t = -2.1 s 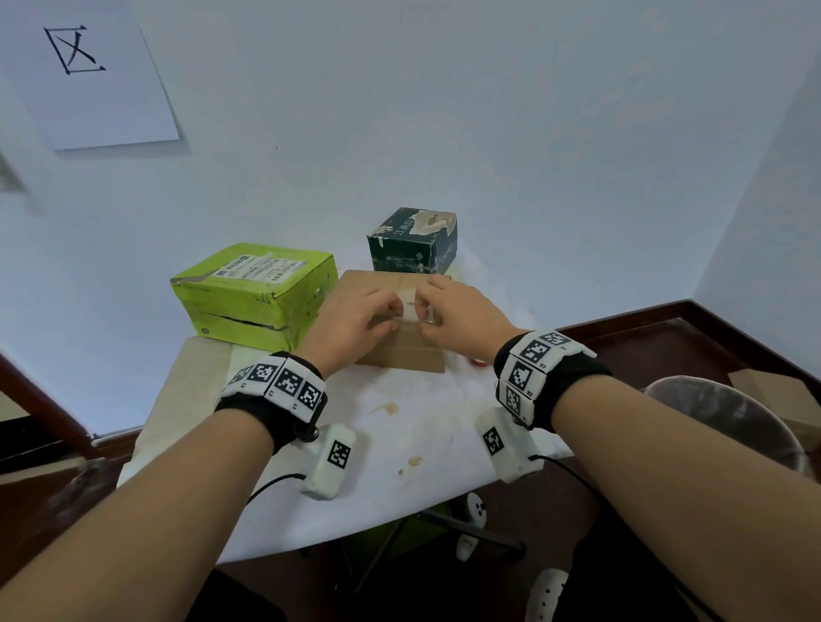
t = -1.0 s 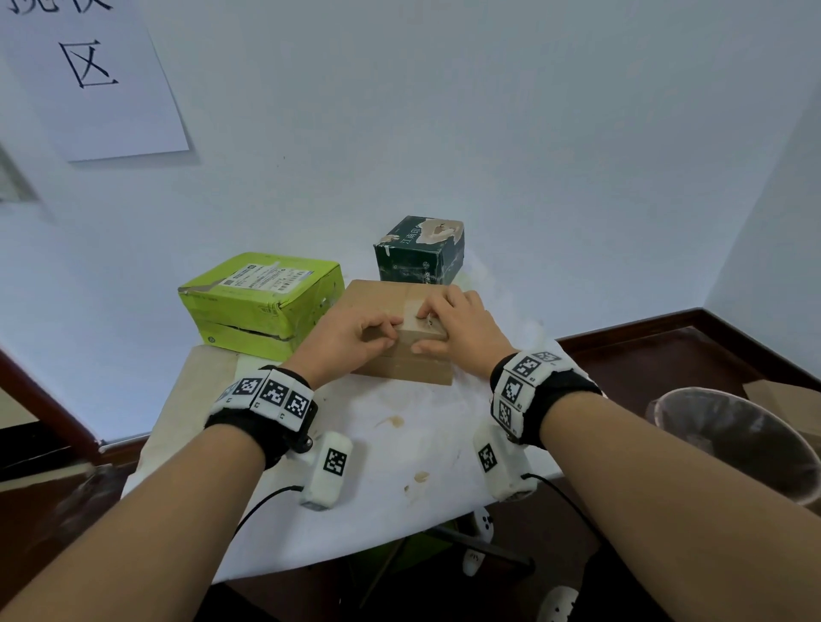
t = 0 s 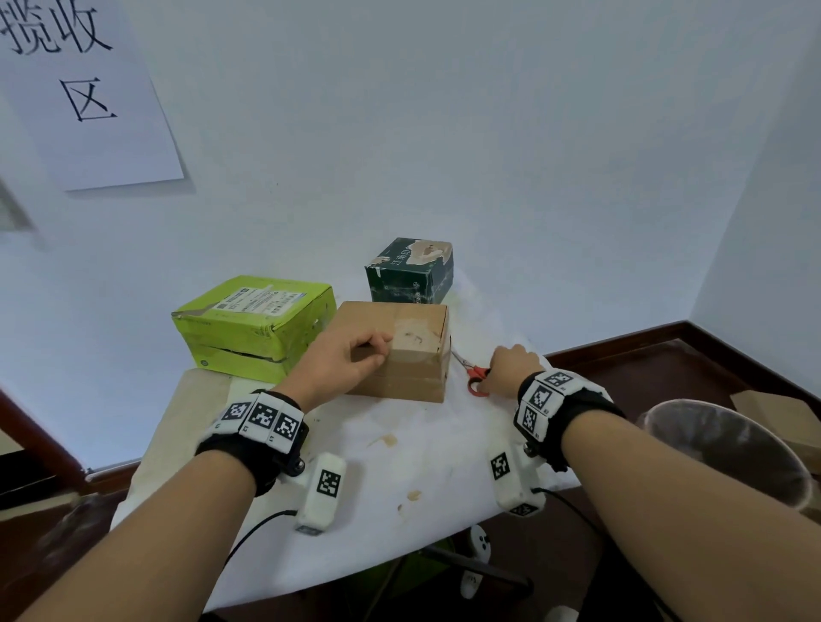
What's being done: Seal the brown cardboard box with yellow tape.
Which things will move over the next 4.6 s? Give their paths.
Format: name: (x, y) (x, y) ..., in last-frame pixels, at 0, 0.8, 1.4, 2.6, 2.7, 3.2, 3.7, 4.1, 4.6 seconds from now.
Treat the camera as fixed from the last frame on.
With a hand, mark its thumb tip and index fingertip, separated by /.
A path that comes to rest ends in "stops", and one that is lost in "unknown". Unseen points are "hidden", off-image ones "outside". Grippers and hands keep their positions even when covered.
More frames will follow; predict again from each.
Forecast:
brown cardboard box: (394, 349) (420, 356) (406, 324) (404, 349) (403, 351) (402, 348) (407, 345) (409, 337) (410, 336)
red-handled scissors: (472, 371) (485, 304) (446, 309) (452, 309) (455, 306) (464, 301) (459, 310) (455, 325) (458, 326)
left hand: (379, 360)/(384, 357) (374, 344)/(359, 320) (398, 373)/(362, 288) (407, 359)/(381, 351) (405, 346)/(381, 348) (422, 362)/(391, 316) (417, 355)/(400, 322) (428, 372)/(406, 327) (439, 380)/(410, 331)
right hand: (476, 381)/(497, 360) (488, 303)/(492, 296) (437, 300)/(439, 299) (458, 290)/(454, 295) (464, 291)/(459, 296) (459, 291)/(464, 294) (448, 300)/(453, 298) (441, 319)/(446, 311) (445, 324)/(448, 323)

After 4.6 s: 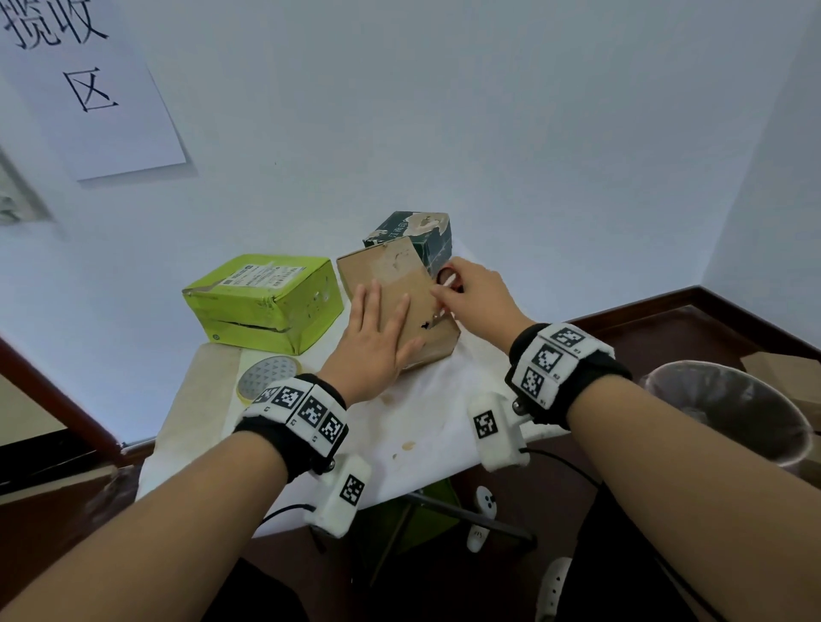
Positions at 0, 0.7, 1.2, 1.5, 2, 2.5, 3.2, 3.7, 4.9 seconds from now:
brown cardboard box: (400, 299) (405, 306) (406, 315) (409, 317) (398, 325) (406, 325) (420, 328) (422, 321) (422, 315)
red-handled scissors: (445, 287) (461, 311) (457, 301) (467, 298) (443, 287) (432, 277) (433, 267) (420, 282) (419, 288)
left hand: (425, 336)/(403, 296) (416, 330)/(406, 296) (416, 317)/(417, 310) (413, 313)/(416, 311) (389, 332)/(383, 329) (398, 345)/(376, 324) (402, 370)/(407, 301) (403, 364)/(398, 272) (407, 365)/(375, 272)
right hand: (433, 286)/(436, 286) (463, 290)/(469, 295) (460, 283)/(463, 288) (474, 278)/(478, 283) (449, 265)/(449, 272) (428, 258)/(429, 262) (424, 251)/(427, 257) (408, 272)/(411, 274) (402, 287)/(402, 288)

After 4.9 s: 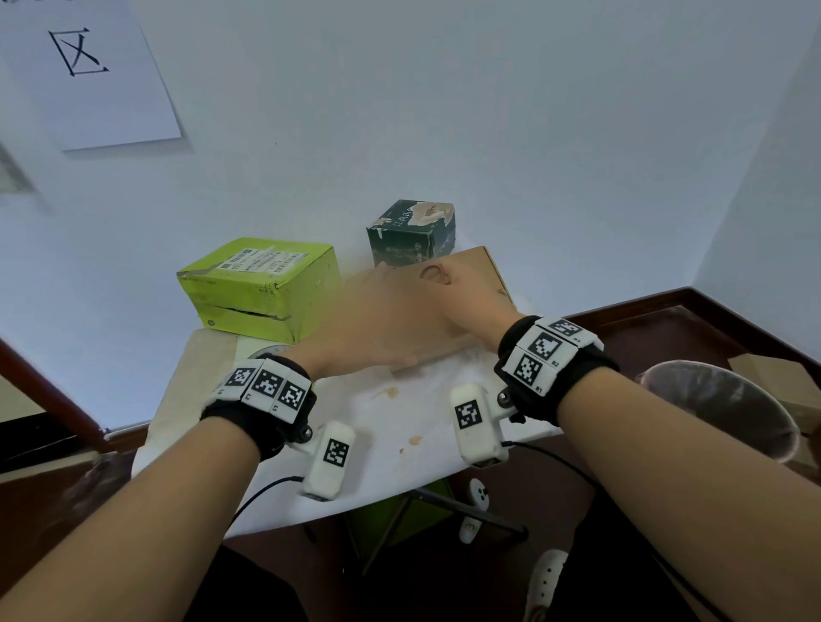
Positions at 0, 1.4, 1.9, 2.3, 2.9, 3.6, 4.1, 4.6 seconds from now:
brown cardboard box: (432, 308) (442, 308) (441, 308) (436, 306) (435, 307) (417, 272) (415, 303) (416, 308)
red-handled scissors: (431, 280) (449, 284) (438, 302) (444, 297) (445, 301) (456, 271) (457, 280) (469, 279)
left hand: (417, 359)/(385, 261) (409, 345)/(408, 293) (395, 330)/(398, 323) (392, 328)/(396, 329) (410, 344)/(405, 261) (425, 316)/(370, 250) (415, 318)/(378, 303) (424, 327)/(403, 279)
right hand: (414, 278)/(414, 280) (436, 272)/(439, 277) (436, 275)/(439, 280) (443, 270)/(444, 274) (445, 274)/(446, 279) (457, 253)/(456, 252) (458, 261)/(456, 263) (474, 260)/(471, 263)

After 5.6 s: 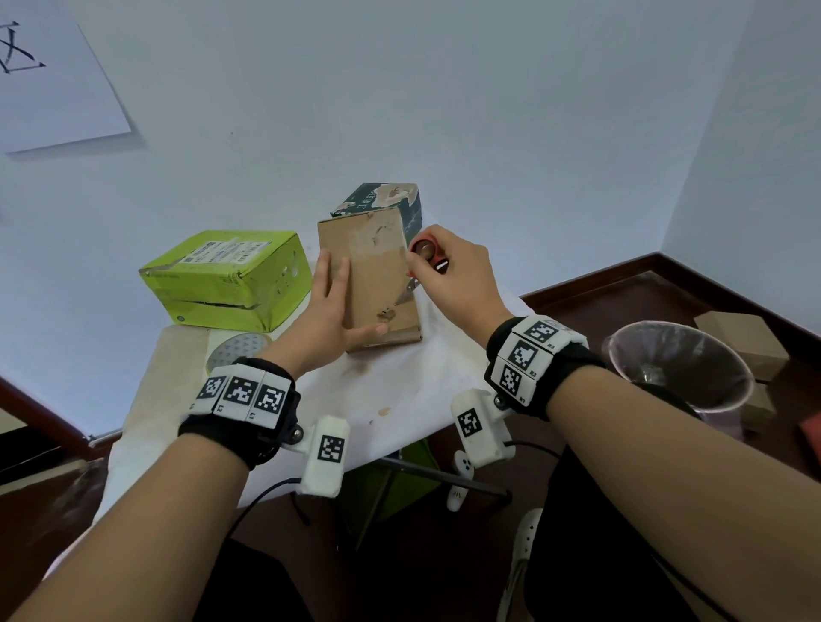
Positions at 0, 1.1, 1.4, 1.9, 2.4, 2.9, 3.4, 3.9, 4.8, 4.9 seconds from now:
brown cardboard box: (375, 280) (372, 279) (372, 278) (372, 278) (373, 277) (378, 299) (393, 302) (378, 276) (365, 291) (366, 291)
red-handled scissors: (423, 263) (417, 284) (421, 285) (423, 286) (435, 267) (423, 256) (463, 257) (486, 247) (442, 237) (442, 239)
left hand: (384, 328)/(342, 256) (383, 321)/(339, 256) (384, 320)/(338, 255) (385, 320)/(341, 256) (384, 318)/(341, 254) (398, 327)/(381, 273) (361, 327)/(419, 254) (413, 315)/(401, 222) (402, 294)/(386, 249) (402, 301)/(389, 252)
right hand: (410, 253)/(411, 257) (416, 262)/(415, 266) (426, 263)/(425, 267) (427, 264)/(423, 267) (439, 245)/(435, 251) (428, 235)/(422, 240) (475, 241)/(467, 246) (503, 232)/(493, 236) (435, 223)/(437, 225) (434, 224)/(435, 225)

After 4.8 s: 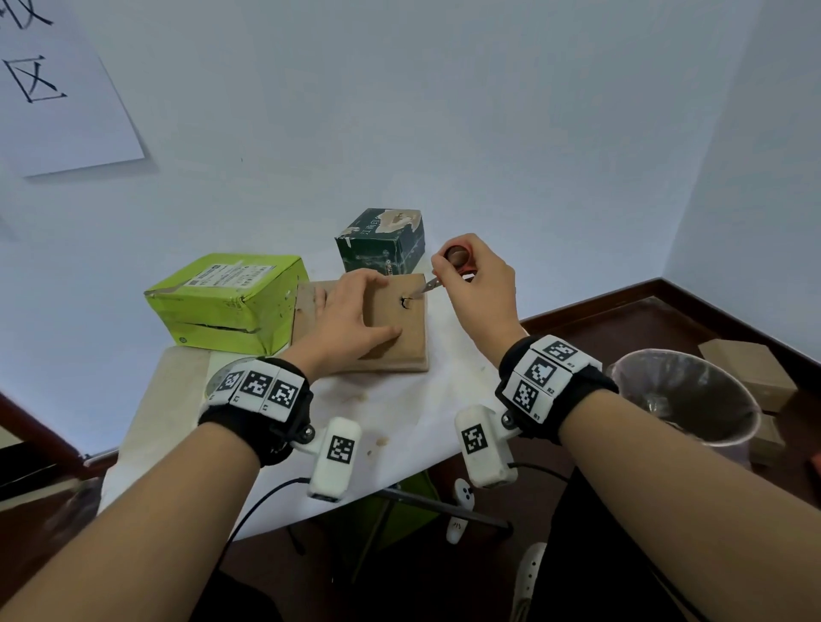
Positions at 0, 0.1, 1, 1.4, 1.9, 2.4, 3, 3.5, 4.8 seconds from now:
red-handled scissors: (444, 272) (443, 273) (438, 286) (414, 286) (395, 293) (412, 284) (412, 288) (403, 285) (420, 292)
left hand: (404, 326)/(388, 280) (403, 332)/(391, 283) (419, 350)/(378, 273) (414, 348)/(376, 271) stops
right hand: (437, 257)/(439, 259) (436, 259)/(437, 260) (448, 267)/(449, 269) (415, 276)/(411, 274) (403, 285)/(396, 283) (426, 273)/(418, 267) (422, 278)/(414, 273) (408, 280)/(401, 277) (433, 275)/(428, 272)

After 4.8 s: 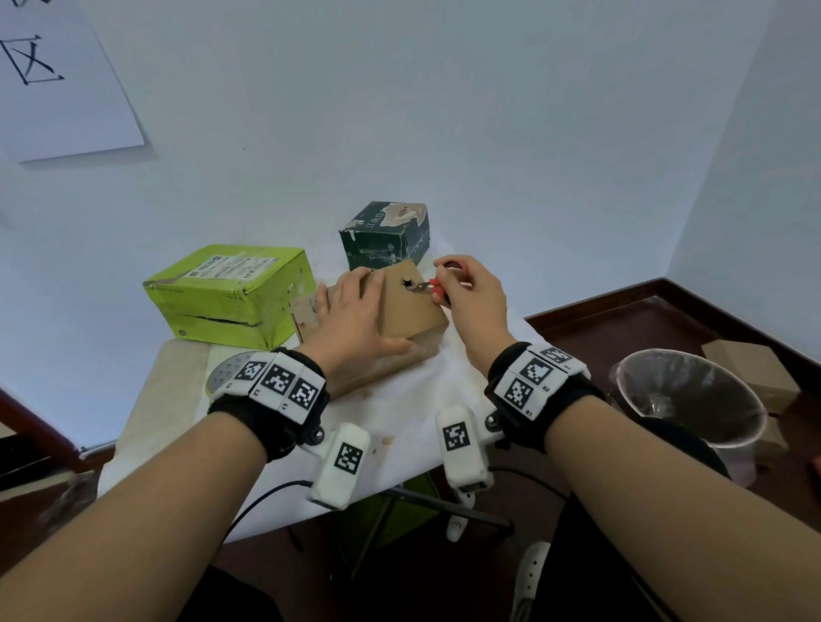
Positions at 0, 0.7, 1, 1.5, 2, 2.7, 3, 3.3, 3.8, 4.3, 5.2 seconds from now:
brown cardboard box: (377, 326) (373, 326) (376, 328) (374, 327) (350, 345) (368, 342) (361, 340) (350, 335) stops
red-handled scissors: (436, 285) (427, 302) (431, 303) (457, 292) (460, 323) (436, 327) stops
left hand: (417, 341)/(382, 265) (415, 342)/(381, 266) (416, 340)/(382, 266) (412, 339)/(378, 264) (376, 351)/(378, 312) (337, 315)/(351, 294) (349, 323)/(355, 329) (350, 341)/(353, 335) (357, 331)/(351, 335) stops
right hand: (442, 269)/(437, 266) (417, 287)/(417, 293) (422, 290)/(420, 296) (453, 279)/(446, 286) (463, 312)/(471, 325) (397, 293)/(392, 296) (389, 313)/(381, 304) (364, 323)/(361, 319) (359, 324)/(362, 323) stops

